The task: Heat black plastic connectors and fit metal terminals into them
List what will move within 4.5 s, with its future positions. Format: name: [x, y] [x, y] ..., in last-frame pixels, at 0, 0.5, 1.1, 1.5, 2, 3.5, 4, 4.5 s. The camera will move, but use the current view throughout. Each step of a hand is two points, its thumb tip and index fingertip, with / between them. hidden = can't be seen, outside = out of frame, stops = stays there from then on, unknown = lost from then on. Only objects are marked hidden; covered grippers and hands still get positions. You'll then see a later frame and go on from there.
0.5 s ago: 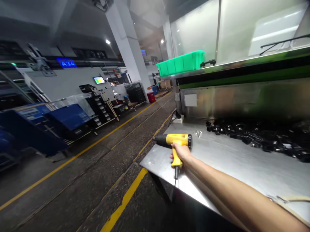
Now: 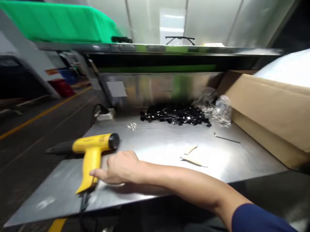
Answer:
black and red pliers: hidden [166, 174] [172, 200] [168, 208] [169, 209] [171, 204] [173, 204] [173, 208]
metal hex key: [226, 139] [226, 139] [220, 142] [186, 173] [184, 174] [181, 178] [180, 183] [184, 180]
black plastic connector: hidden [165, 156] [175, 180] [173, 186] [174, 189] [172, 185] [174, 186] [174, 187]
small metal terminal: hidden [164, 151] [176, 176] [175, 183] [175, 186] [174, 182] [173, 182] [176, 183]
right hand: [91, 175]/[112, 169] [220, 146]/[219, 141] [222, 144]/[219, 143] [192, 172]/[183, 165] [190, 173]/[179, 167] [188, 179]/[179, 169] [187, 188]/[180, 170] [188, 179]/[181, 172]

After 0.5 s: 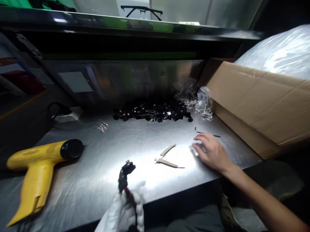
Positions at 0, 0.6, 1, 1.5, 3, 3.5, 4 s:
black and red pliers: [127, 191] [137, 219] [134, 227] [135, 228] [136, 223] [139, 222] [140, 226]
metal hex key: [207, 133] [197, 140] [157, 182] [154, 184] [151, 188] [148, 194] [155, 189]
black plastic connector: [128, 168] [144, 192] [144, 198] [145, 200] [142, 197] [143, 198] [145, 198]
small metal terminal: [128, 162] [146, 187] [146, 193] [147, 196] [144, 193] [143, 193] [147, 192]
left hand: [124, 185]/[136, 202] [141, 219]/[146, 222] [139, 225]/[138, 231] [139, 228]/outside [141, 221]/[149, 226] [141, 224]/outside [145, 227]/[151, 231]
right hand: [195, 146]/[195, 140] [196, 144]/[194, 142] [159, 184]/[149, 177] [156, 186]/[145, 180] [154, 193]/[145, 182] [153, 204]/[146, 184] [154, 193]/[147, 184]

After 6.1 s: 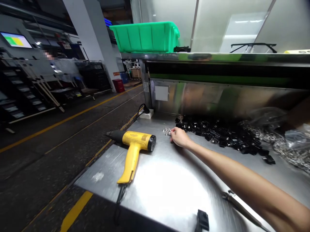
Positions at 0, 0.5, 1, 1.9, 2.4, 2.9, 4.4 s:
metal hex key: [171, 132] [222, 143] outside outside outside stops
black plastic connector: [269, 160] [269, 160] [269, 160] [269, 160] [260, 168] [256, 215] outside
right hand: [168, 133]/[169, 131] [217, 142]/[214, 141] outside [279, 166]/[280, 159] [268, 169]/[261, 163] [272, 214]/[253, 205] outside

